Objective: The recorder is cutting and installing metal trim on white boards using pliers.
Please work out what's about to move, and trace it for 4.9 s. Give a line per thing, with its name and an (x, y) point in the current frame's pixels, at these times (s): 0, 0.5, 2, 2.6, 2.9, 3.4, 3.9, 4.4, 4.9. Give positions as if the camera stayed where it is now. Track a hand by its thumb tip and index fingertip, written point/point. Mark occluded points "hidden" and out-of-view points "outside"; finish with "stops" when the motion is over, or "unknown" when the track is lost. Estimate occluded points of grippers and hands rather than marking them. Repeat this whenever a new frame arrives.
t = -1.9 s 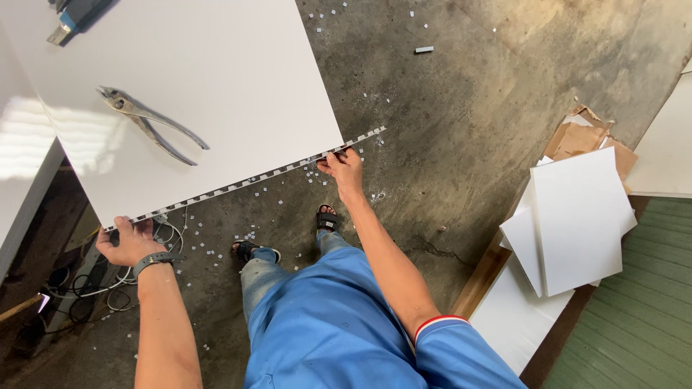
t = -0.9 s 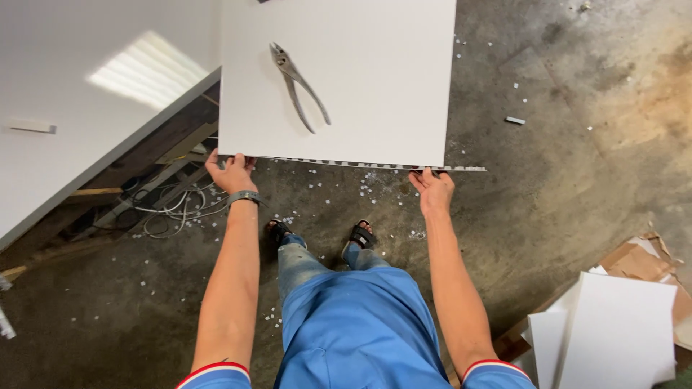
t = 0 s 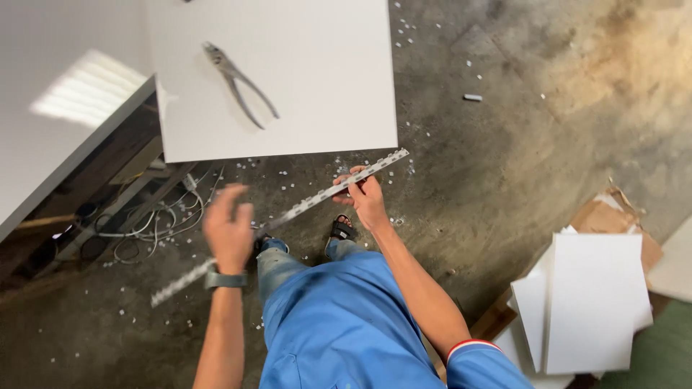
notched metal trim strip: (285, 217) (221, 239) (115, 260) (129, 258) (119, 263) (126, 265) (131, 278) (118, 284) (125, 282)
metal slip-joint pliers: (237, 79) (237, 79) (169, 299) (202, 300) (180, 313) (195, 301) (209, 306) (200, 298) (174, 311)
left hand: (244, 207)/(244, 189) (223, 243)/(226, 224) (125, 263)/(109, 248) (119, 264)/(142, 254) (103, 271)/(135, 257) (110, 273)/(143, 259) (106, 279)/(144, 273) (95, 279)/(109, 246) (114, 282)/(111, 247)
right hand: (353, 181)/(351, 172) (264, 196)/(255, 182) (224, 324)/(191, 314) (224, 278)/(194, 311) (209, 290)/(187, 343) (221, 279)/(203, 330) (227, 283)/(222, 331) (210, 312)/(203, 295) (200, 319)/(180, 302)

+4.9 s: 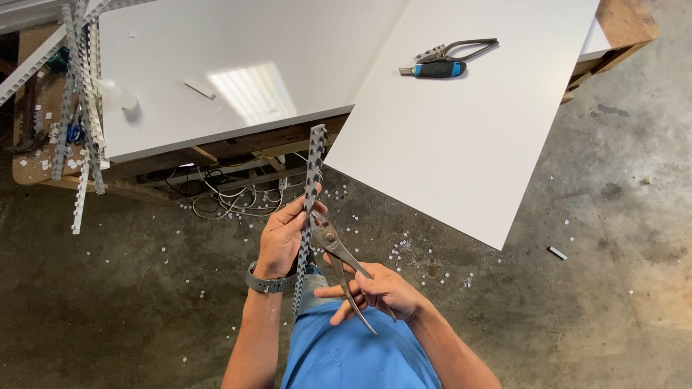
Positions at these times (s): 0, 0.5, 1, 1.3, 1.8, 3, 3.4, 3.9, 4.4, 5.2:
notched metal trim strip: (307, 218) (308, 216) (312, 206) (313, 206) (315, 214) (250, 231) (243, 222) (253, 208) (312, 256) (348, 248)
metal slip-joint pliers: (341, 257) (338, 259) (341, 257) (341, 257) (346, 263) (314, 292) (329, 257) (311, 248) (451, 181) (436, 174)
left hand: (304, 213)/(316, 190) (304, 211)/(315, 190) (304, 219)/(316, 187) (303, 207)/(318, 195) (305, 219)/(316, 210) (241, 209)/(251, 218) (227, 197)/(246, 194) (259, 212)/(267, 183) (304, 264)/(317, 247) (418, 269)/(423, 268)
right hand: (360, 274)/(330, 256) (357, 267)/(324, 262) (355, 261)/(326, 282) (352, 262)/(347, 286) (356, 271)/(359, 295) (323, 307)/(317, 334) (327, 276)/(317, 263) (309, 271)/(294, 262) (452, 200)/(468, 178) (455, 283)/(446, 266)

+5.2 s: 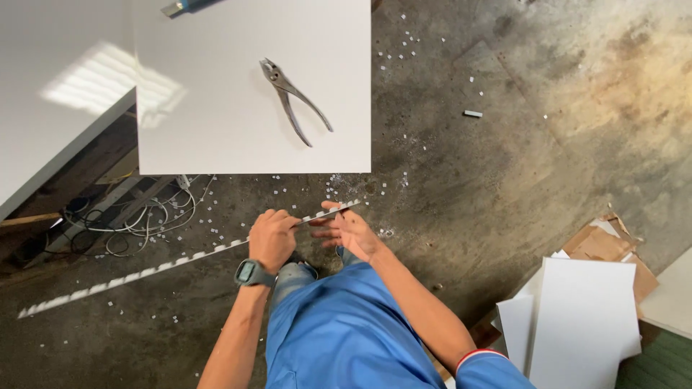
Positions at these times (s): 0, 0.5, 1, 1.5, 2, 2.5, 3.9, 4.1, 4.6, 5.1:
notched metal trim strip: (200, 255) (289, 227) (281, 221) (250, 186) (244, 182) (244, 181) (247, 186) (254, 184) (260, 183) (260, 184)
left hand: (293, 226)/(297, 222) (279, 236)/(276, 236) (149, 237)/(144, 238) (147, 193)/(121, 190) (147, 181)/(141, 177) (145, 180)/(113, 177) (146, 182)/(118, 176) (145, 183)/(118, 182) (222, 182)/(219, 182) (219, 184)/(212, 181)
right hand: (331, 221)/(321, 206) (393, 180)/(383, 187) (397, 182)/(385, 182) (369, 171)/(357, 173) (354, 174)/(350, 169) (357, 175)/(353, 171) (364, 175)/(358, 172) (351, 177)/(351, 178) (335, 175)/(331, 174) (337, 176)/(332, 173)

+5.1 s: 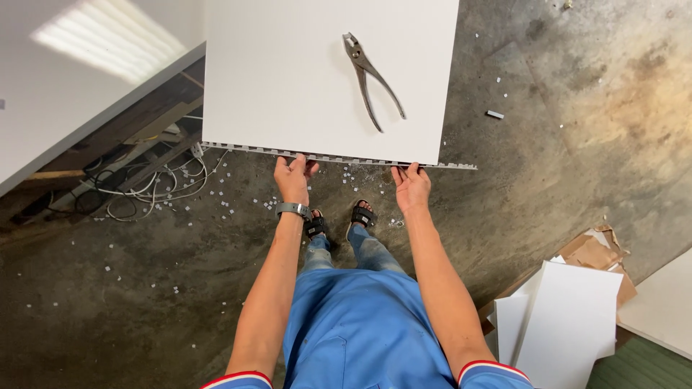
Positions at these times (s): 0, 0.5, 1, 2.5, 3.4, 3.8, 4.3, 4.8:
notched metal trim strip: (337, 159) (340, 158) (340, 161) (331, 161) (315, 156) (316, 155) stops
left hand: (300, 154)/(291, 149) (302, 153)/(282, 153) (242, 152)/(195, 148) (257, 148)/(215, 146) (289, 151)/(266, 144) (289, 151)/(279, 141) (286, 144)/(291, 143) (289, 142)/(296, 141)
right hand: (415, 161)/(407, 158) (415, 160)/(410, 157) (415, 162)/(411, 158) (414, 162)/(408, 158) (409, 164)/(410, 157) (411, 168)/(412, 162) (420, 172)/(421, 164) (418, 178)/(417, 173)

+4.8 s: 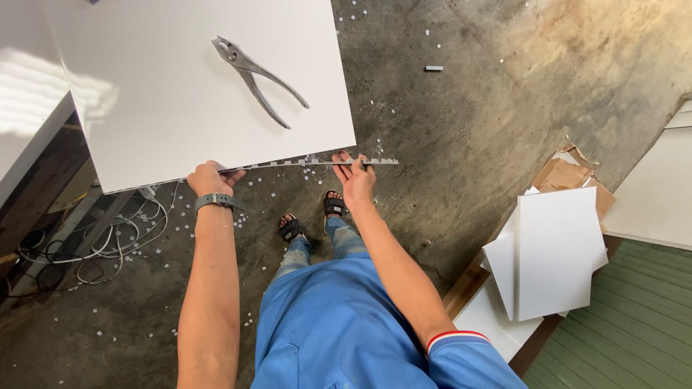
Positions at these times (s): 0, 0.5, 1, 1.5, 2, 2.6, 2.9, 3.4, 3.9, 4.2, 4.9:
notched metal trim strip: (251, 166) (257, 168) (255, 165) (255, 158) (231, 203) (155, 180) (148, 177) stops
metal slip-joint pliers: (255, 77) (255, 77) (255, 77) (255, 77) (261, 44) (279, 184) (263, 185) (262, 182) (260, 181) (260, 180) (289, 161)
left hand: (213, 163)/(220, 160) (220, 169)/(223, 165) (213, 156)/(219, 157) (213, 151)/(213, 154) (213, 194)/(214, 195) (133, 152)/(131, 155) (134, 149)/(137, 152) (133, 149)/(136, 152) stops
right hand: (357, 158)/(356, 153) (352, 148)/(350, 143) (352, 161)/(345, 161) (355, 154)/(343, 155) (269, 91)/(281, 63) (284, 207)/(272, 201) (270, 203)/(258, 196) (268, 199)/(257, 194) (267, 193)/(264, 206) (270, 190)/(265, 204) (296, 170)/(305, 182)

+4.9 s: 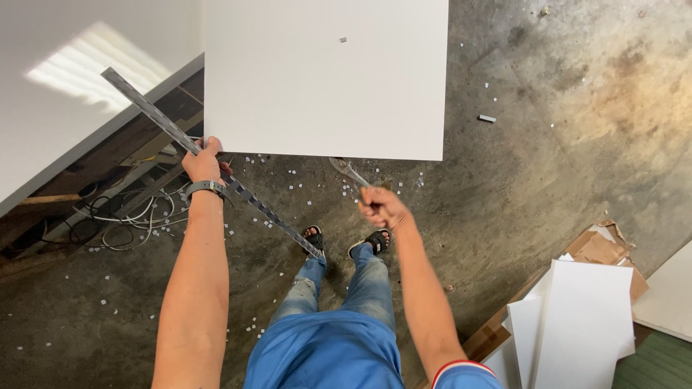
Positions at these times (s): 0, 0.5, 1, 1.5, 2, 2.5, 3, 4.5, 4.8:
notched metal trim strip: (218, 166) (219, 166) (262, 212) (298, 198) (321, 185) (329, 172) (338, 177) (328, 178) (325, 175)
metal slip-joint pliers: (360, 182) (332, 192) (368, 87) (369, 110) stops
left hand: (211, 136)/(212, 140) (211, 135)/(209, 139) (210, 191)/(232, 196) (223, 189)/(245, 190) (212, 174)/(211, 170) (221, 170)/(194, 164) (223, 175)/(193, 168) (251, 170)/(199, 171) (249, 168)/(196, 170)
right hand: (364, 191)/(370, 204) (326, 216)/(330, 225) (357, 115)/(377, 107) (384, 202)/(378, 172) (423, 188)/(413, 183) (424, 173)/(423, 168) (426, 176)/(425, 171) (345, 198)/(350, 195) (326, 179)/(344, 171)

